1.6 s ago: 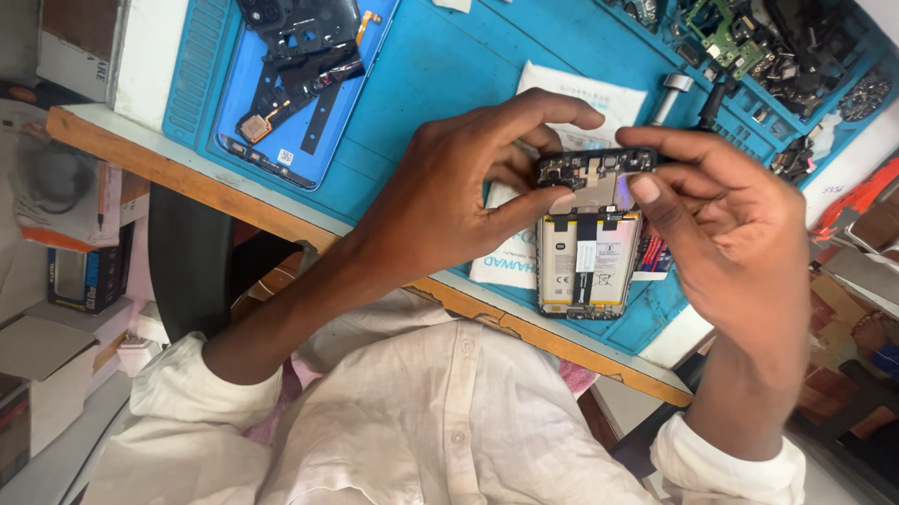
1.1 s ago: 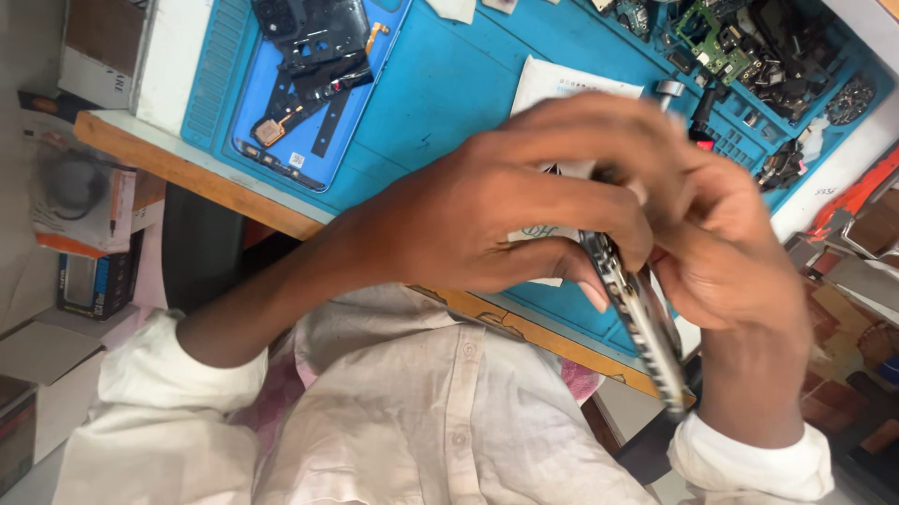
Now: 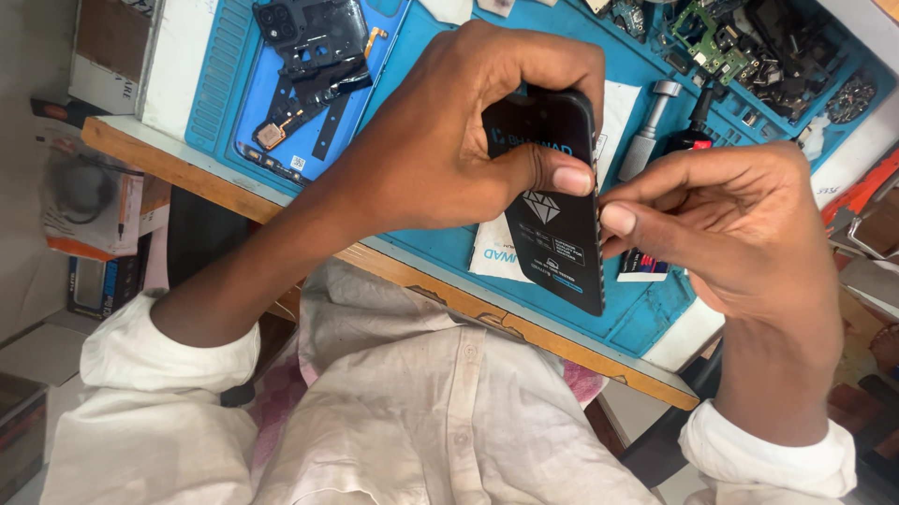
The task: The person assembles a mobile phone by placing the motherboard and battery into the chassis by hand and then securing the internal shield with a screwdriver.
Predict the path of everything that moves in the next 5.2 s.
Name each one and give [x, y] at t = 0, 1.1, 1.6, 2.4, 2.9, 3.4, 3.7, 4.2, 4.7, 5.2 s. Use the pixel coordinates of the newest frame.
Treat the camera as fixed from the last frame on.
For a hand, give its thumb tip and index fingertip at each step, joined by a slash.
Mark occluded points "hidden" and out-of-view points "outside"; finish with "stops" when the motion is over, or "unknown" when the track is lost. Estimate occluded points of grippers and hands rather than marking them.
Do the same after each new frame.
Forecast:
opened smartphone with exposed battery: [551, 203] [541, 190] [544, 189] [587, 248] [592, 162] [561, 170] stops
left hand: [592, 190]/[556, 146] [584, 168]/[551, 125] [589, 162]/[559, 116] [546, 247]/[554, 252] [528, 109]/[579, 117] [526, 124]/[558, 119] [536, 108]/[566, 72] [524, 104]/[571, 71] [555, 108]/[582, 26] [548, 120]/[570, 70]
right hand: [618, 218]/[611, 198] [607, 197]/[593, 178] [609, 188]/[599, 175] [630, 211]/[584, 183] [641, 114]/[616, 113] [598, 131]/[587, 127] stops

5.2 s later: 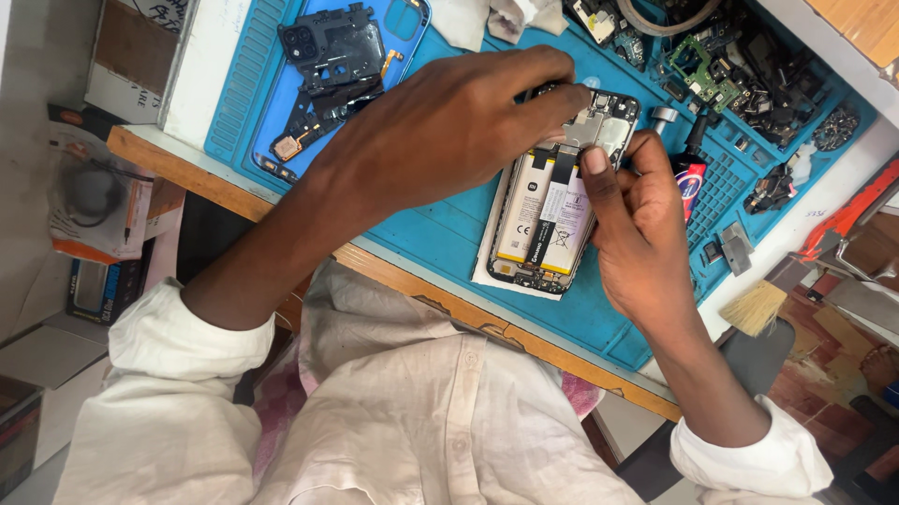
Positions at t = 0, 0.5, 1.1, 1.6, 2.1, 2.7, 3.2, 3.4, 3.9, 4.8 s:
black motherboard shield cover: [333, 53] [333, 53] [333, 53] [333, 53] [333, 53] [335, 60] [333, 74] [326, 71] [573, 150] [578, 140]
left hand: [553, 144]/[574, 100] [536, 161]/[570, 103] [545, 155]/[575, 105] [518, 145]/[541, 121] [495, 208]/[537, 148] [332, 91]/[295, 16] [309, 73]/[281, 41] [305, 62]/[272, 32] [570, 132]/[574, 70] [540, 189]/[521, 172]
right hand: [593, 155]/[586, 150] [578, 160]/[581, 164] [592, 182]/[623, 143] [622, 212]/[565, 156] [647, 174]/[676, 124] [627, 181]/[663, 150] [636, 178]/[670, 146] [638, 177]/[671, 135] [579, 188]/[617, 108] [589, 188]/[612, 112]

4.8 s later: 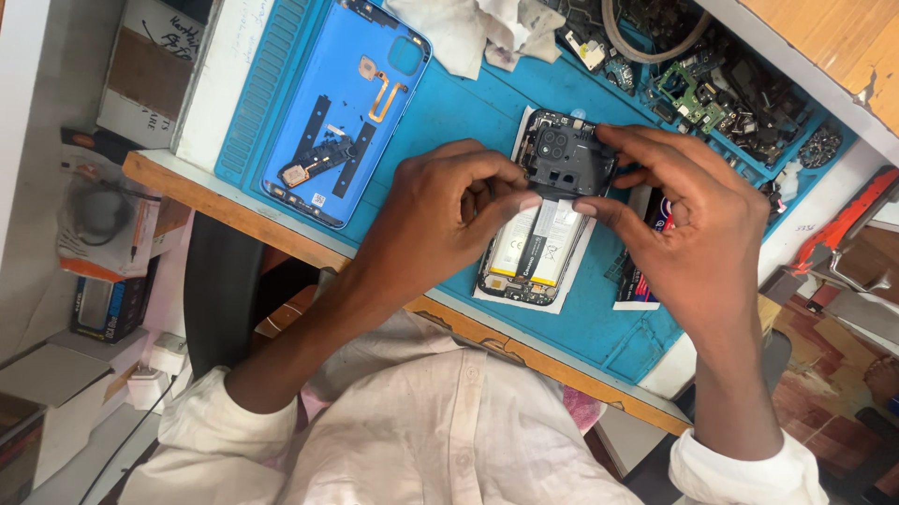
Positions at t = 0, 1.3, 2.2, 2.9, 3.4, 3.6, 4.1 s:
black motherboard shield cover: [570, 160] [555, 146] [566, 155] stops
silver precision screwdriver: [645, 182] [645, 182] [645, 182] [565, 121] [245, 35] [268, 20] [315, 9]
left hand: [536, 204]/[517, 189] [524, 196]/[536, 157] [523, 207]/[548, 166] [511, 210]/[560, 146] [528, 211]/[540, 192] [529, 208]/[544, 191] [533, 212]/[554, 188]
right hand: [583, 204]/[603, 131] [582, 174]/[580, 132] [640, 163]/[684, 133] [606, 82]/[595, 69] [321, 49]/outside [346, 38]/outside [365, 34]/outside

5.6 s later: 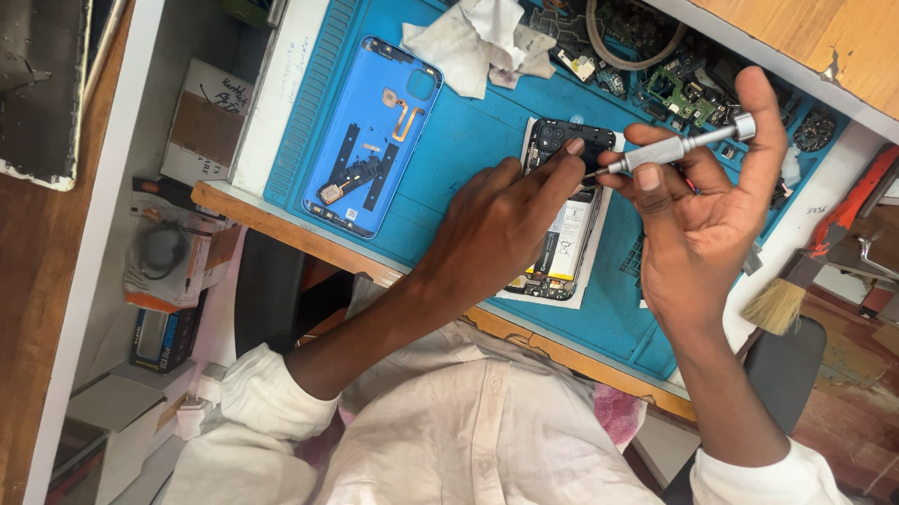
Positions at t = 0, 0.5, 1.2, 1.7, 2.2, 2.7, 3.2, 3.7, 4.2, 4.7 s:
silver precision screwdriver: [657, 153] [654, 165] [673, 157] [683, 157] [639, 199] [635, 201] [629, 214] [627, 273] [626, 260] [632, 232]
left hand: [560, 195]/[568, 164] [563, 200]/[571, 153] [550, 199]/[571, 159] [546, 205]/[568, 172] [542, 205]/[566, 147] [542, 203]/[568, 143] [541, 207]/[570, 154] [544, 211]/[572, 150] [546, 215]/[568, 157] [545, 213]/[563, 186]
right hand: [638, 167]/[749, 96] [634, 177]/[760, 110] [655, 172]/[776, 112] [667, 164]/[773, 104] [622, 210]/[615, 194] [604, 231]/[601, 194] [601, 247]/[598, 208] [594, 285]/[599, 260] [590, 270]/[596, 246] [599, 232]/[601, 220]

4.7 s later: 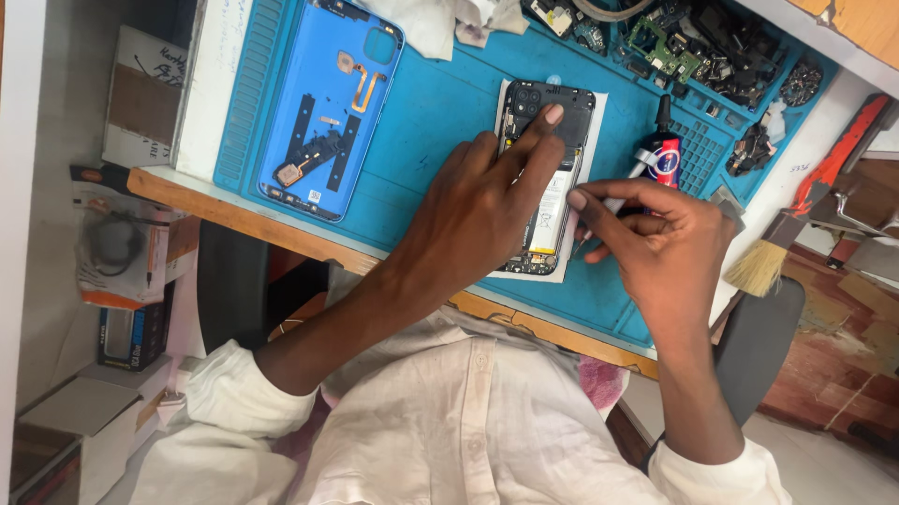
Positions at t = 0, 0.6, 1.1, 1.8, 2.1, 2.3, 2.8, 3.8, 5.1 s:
silver precision screwdriver: [618, 198] [626, 155] [637, 144] [620, 150] [612, 145] [634, 164] [656, 141] [660, 123] [660, 118]
left hand: [525, 181]/[542, 150] [524, 183]/[543, 146] [521, 182]/[547, 110] [516, 181]/[546, 128] [508, 184]/[544, 133] [514, 181]/[548, 116] [520, 190]/[558, 133] [518, 187]/[554, 130] [523, 196]/[560, 160]
right hand: [583, 199]/[585, 186] [591, 159]/[591, 147] [595, 153]/[596, 143] [606, 183]/[593, 158] [604, 176]/[591, 150] [603, 165]/[599, 147] [646, 139]/[653, 92] [652, 119]/[755, 72] [650, 118]/[748, 63]

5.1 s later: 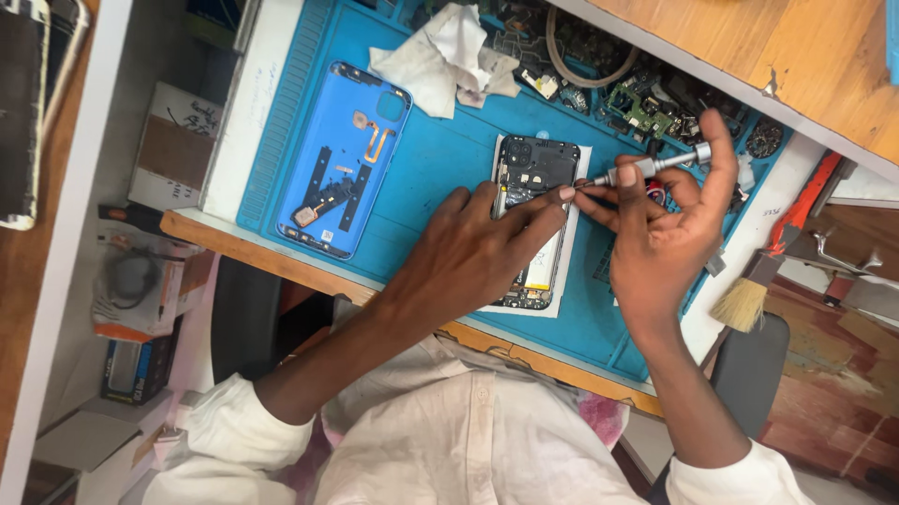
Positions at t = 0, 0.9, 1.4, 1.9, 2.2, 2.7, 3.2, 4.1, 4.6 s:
silver precision screwdriver: [636, 170] [642, 172] [619, 212] [715, 308] [763, 291] [661, 209] [602, 140] [571, 164] [603, 134]
left hand: [519, 237]/[551, 205] [539, 204]/[528, 203] [548, 223]/[547, 204] [649, 301]/[653, 272] [696, 284]/[703, 257] [592, 213]/[597, 187] [496, 190]/[496, 172] [481, 201]/[497, 183] [464, 187]/[475, 166]
right hand: [628, 170]/[707, 125] [630, 172]/[722, 125] [616, 216]/[638, 183] [727, 314]/[741, 269] [778, 298]/[797, 263] [683, 226]/[685, 171] [595, 145]/[674, 84] [569, 176]/[655, 106] [596, 140]/[697, 73]

